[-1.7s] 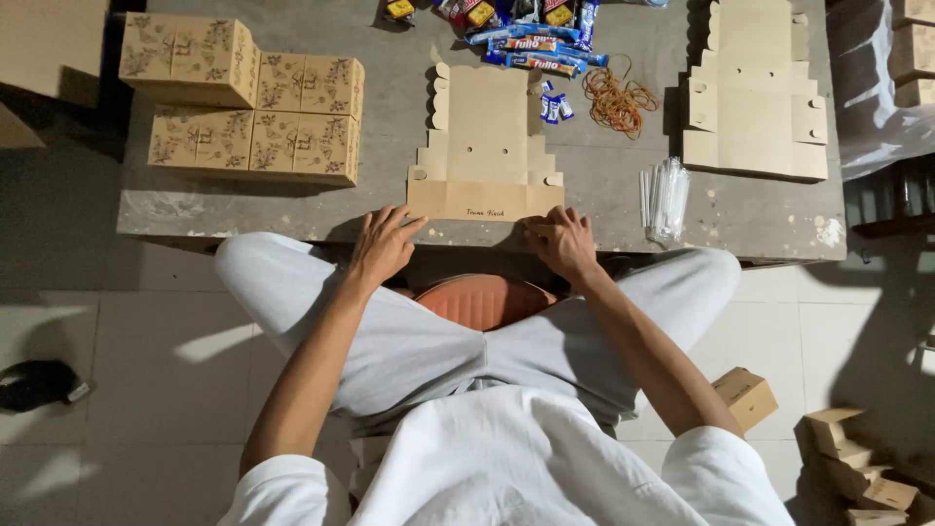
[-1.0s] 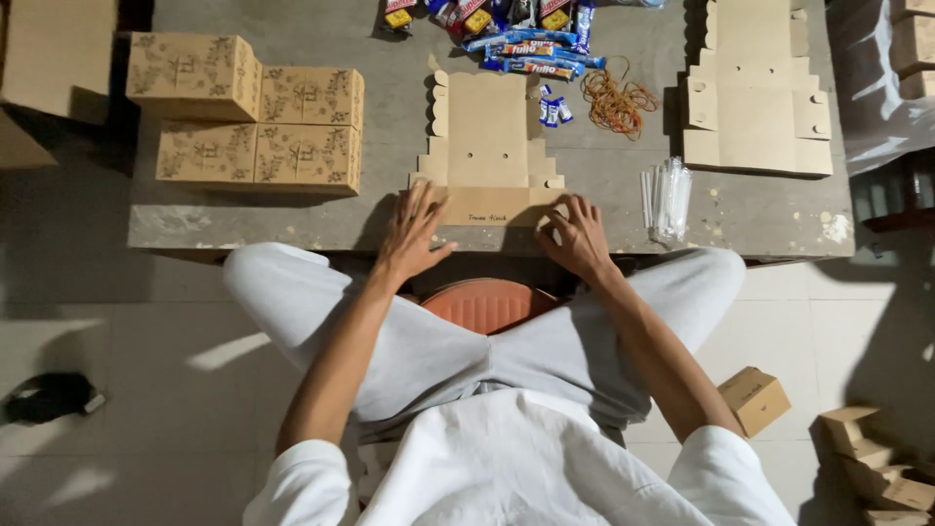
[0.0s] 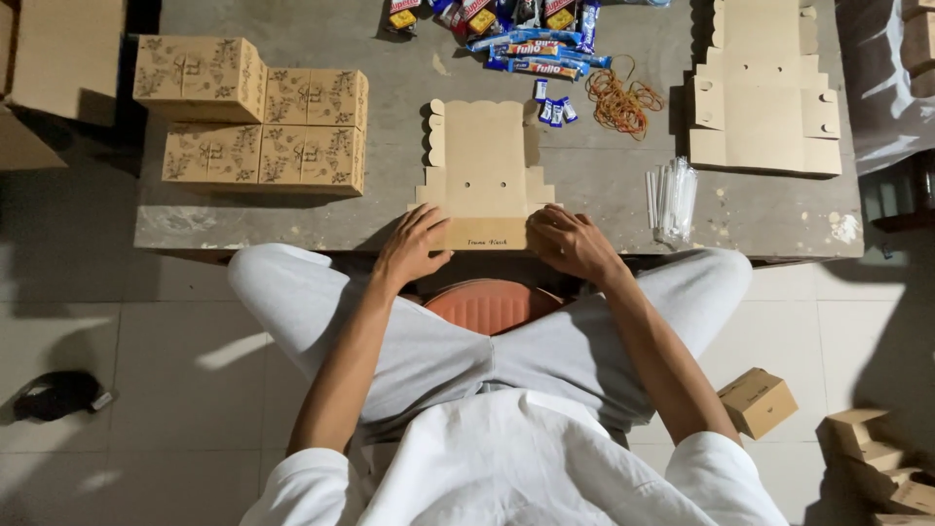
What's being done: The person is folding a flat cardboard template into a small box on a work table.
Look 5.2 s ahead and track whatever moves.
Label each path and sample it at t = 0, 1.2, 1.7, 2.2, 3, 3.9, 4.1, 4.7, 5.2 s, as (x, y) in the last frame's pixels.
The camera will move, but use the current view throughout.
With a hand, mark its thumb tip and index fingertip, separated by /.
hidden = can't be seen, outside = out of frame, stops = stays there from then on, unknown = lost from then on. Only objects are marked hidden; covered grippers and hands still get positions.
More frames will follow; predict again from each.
left hand: (451, 254)/(449, 224) (423, 203)/(404, 203) (448, 219)/(458, 211) (472, 235)/(489, 217) (434, 235)/(449, 217) (402, 234)/(415, 217) stops
right hand: (538, 255)/(530, 225) (549, 203)/(566, 173) (542, 203)/(538, 190) (501, 238)/(496, 209) (505, 233)/(496, 212) (422, 245)/(424, 217) (427, 240)/(429, 216) (486, 224)/(485, 217) (534, 220)/(536, 218)

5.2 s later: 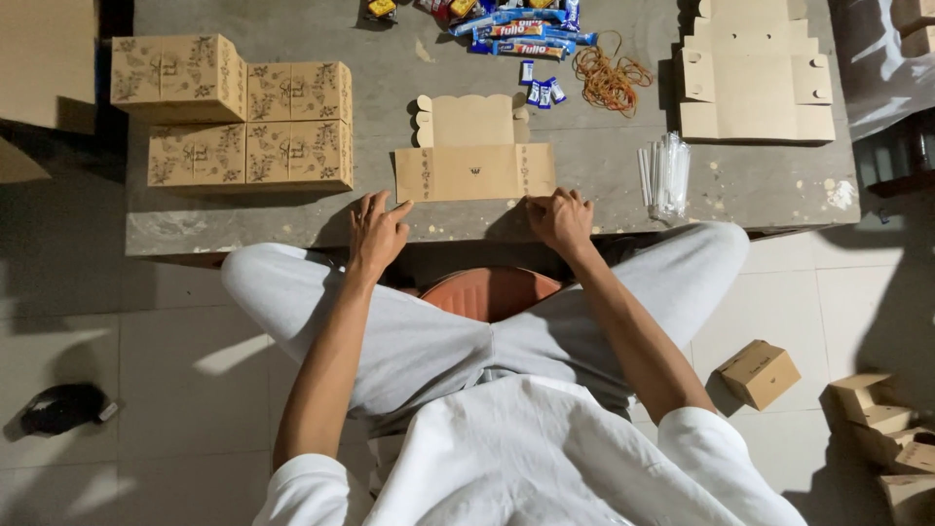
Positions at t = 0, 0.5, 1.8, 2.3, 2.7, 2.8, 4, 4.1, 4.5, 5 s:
flat kraft cardboard box template: (473, 152) (470, 149) (470, 183) stops
left hand: (400, 225)/(408, 206) (468, 216)/(457, 180) (446, 169)/(459, 131) (445, 186)/(450, 125) (446, 188)/(452, 125) (446, 185)/(452, 127) (449, 174)/(457, 148) (449, 172)/(460, 145) (449, 169)/(459, 143) (443, 185)/(454, 141)
right hand: (530, 206)/(532, 204) (512, 204)/(524, 187) (501, 196)/(475, 132) (501, 199)/(474, 120) (503, 193)/(475, 121) (504, 192)/(475, 121) (502, 190)/(474, 137) (500, 188)/(467, 133) (501, 197)/(483, 146) (497, 189)/(513, 146)

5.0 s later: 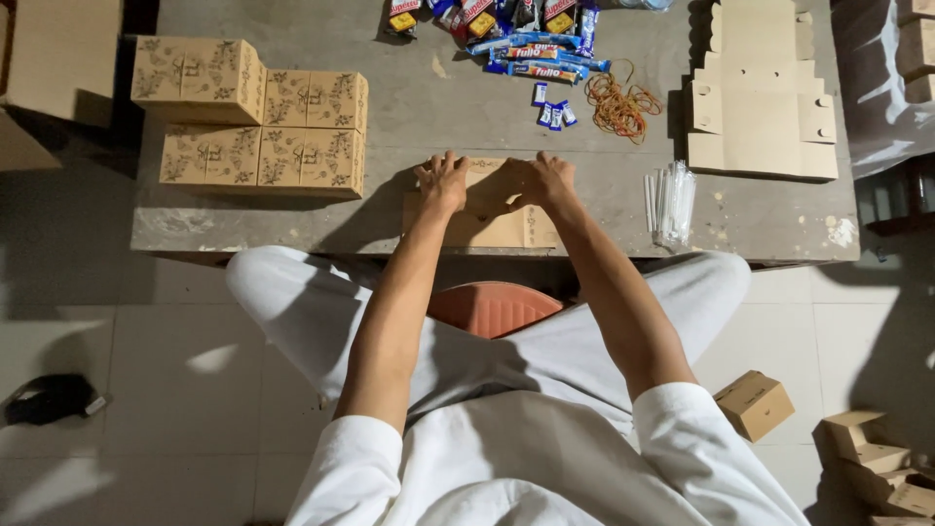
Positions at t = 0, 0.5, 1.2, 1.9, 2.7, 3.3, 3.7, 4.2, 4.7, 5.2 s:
left hand: (453, 204)/(466, 162) (462, 200)/(462, 165) (499, 187)/(509, 164) (437, 188)/(442, 162) (442, 202)/(444, 170) (441, 196)/(444, 162) (440, 192)/(441, 160) (437, 192)/(442, 155) (434, 191)/(441, 149) (459, 187)/(447, 176)
right hand: (507, 212)/(525, 171) (515, 200)/(521, 165) (514, 207)/(520, 165) (507, 205)/(522, 163) (444, 201)/(445, 162) (497, 192)/(509, 155) (519, 187)/(518, 158) (477, 163)/(482, 154) (471, 157)/(486, 145) (479, 158)/(487, 154)

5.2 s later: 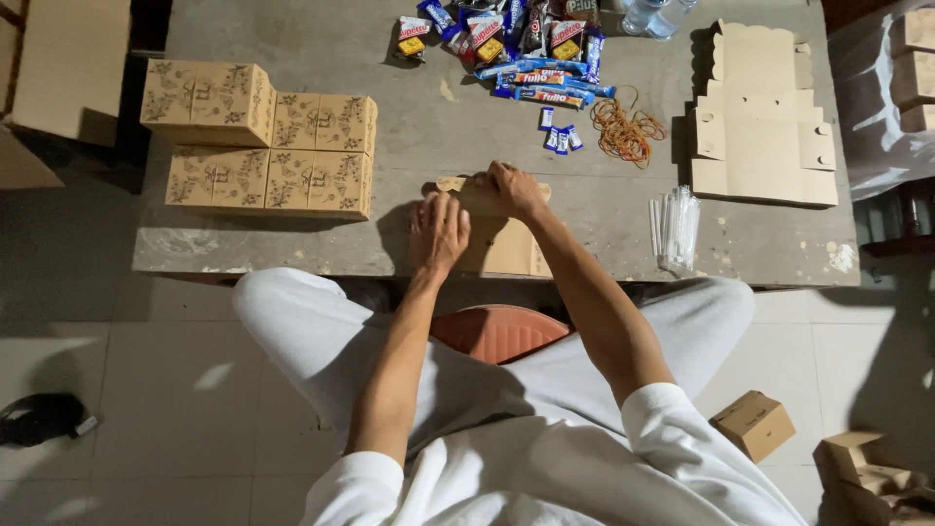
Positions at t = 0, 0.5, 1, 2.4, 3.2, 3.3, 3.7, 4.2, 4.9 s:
flat kraft cardboard box template: (488, 226) (493, 225) (509, 198) (510, 220) stops
left hand: (468, 214)/(457, 202) (487, 226)/(475, 218) (486, 261)/(498, 253) (499, 272)/(496, 252) (495, 205)/(486, 182) (496, 206)/(486, 181) (489, 221)/(486, 181) (479, 220)/(484, 183) (495, 207)/(485, 179)
right hand: (487, 183)/(495, 179) (489, 177)/(495, 172) (508, 117)/(512, 120) (506, 225)/(504, 225) (508, 232)/(504, 223) (507, 233)/(500, 217) (459, 202)/(469, 165) (471, 199)/(491, 163) (532, 195)/(559, 169)

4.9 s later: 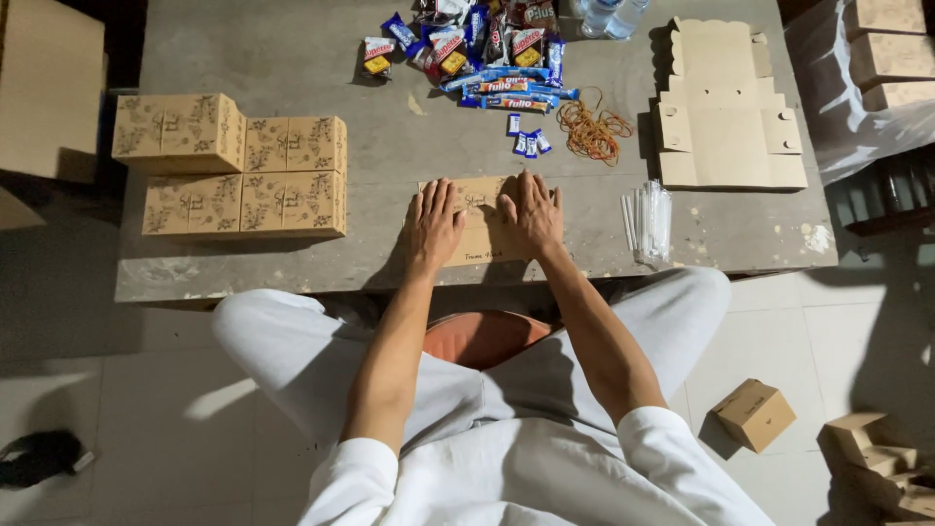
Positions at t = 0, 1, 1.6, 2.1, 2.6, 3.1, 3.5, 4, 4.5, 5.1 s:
left hand: (466, 212)/(454, 186) (500, 216)/(497, 186) (451, 216)/(436, 186) (448, 215)/(431, 188) (444, 219)/(430, 188) (442, 222)/(429, 189) (448, 216)/(429, 188) (470, 261)/(457, 226) (492, 268)/(474, 226) (492, 290)/(490, 271)
right hand: (500, 197)/(525, 169) (503, 208)/(520, 182) (503, 208)/(520, 181) (502, 209)/(520, 182) (463, 210)/(474, 184) (446, 212)/(456, 184) (463, 234)/(478, 184) (467, 233)/(469, 191) (475, 219)/(460, 186) (483, 158)/(469, 145)

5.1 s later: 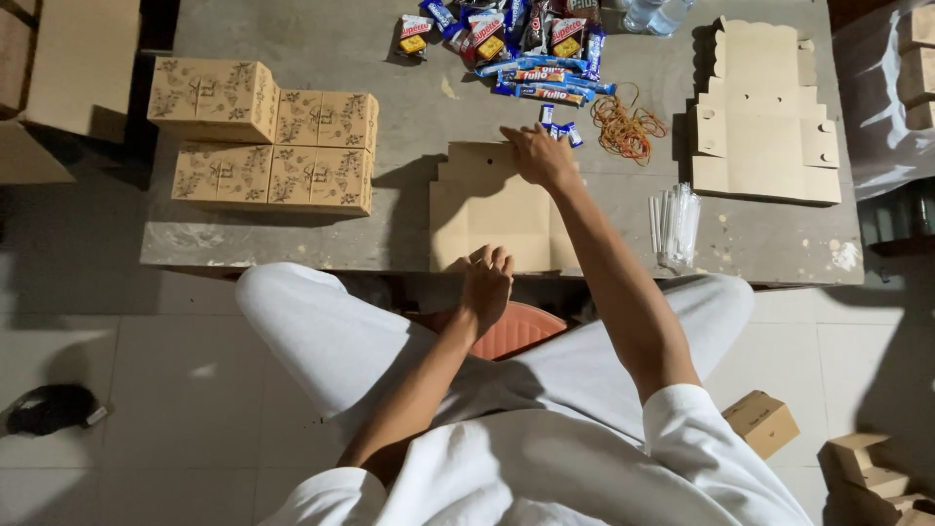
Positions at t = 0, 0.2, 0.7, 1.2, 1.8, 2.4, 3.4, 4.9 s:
left hand: (510, 280)/(510, 260) (519, 271)/(512, 245) (515, 272)/(511, 238) (502, 294)/(498, 276) (503, 288)/(492, 262) (506, 286)/(492, 271) (522, 200)/(518, 180) (515, 204)/(514, 174)
right hand: (514, 146)/(500, 132) (519, 158)/(498, 142) (513, 230)/(497, 199) (506, 248)/(496, 216) (503, 247)/(493, 215) (481, 253)/(493, 214) (492, 252)/(502, 216) (522, 186)/(536, 166)

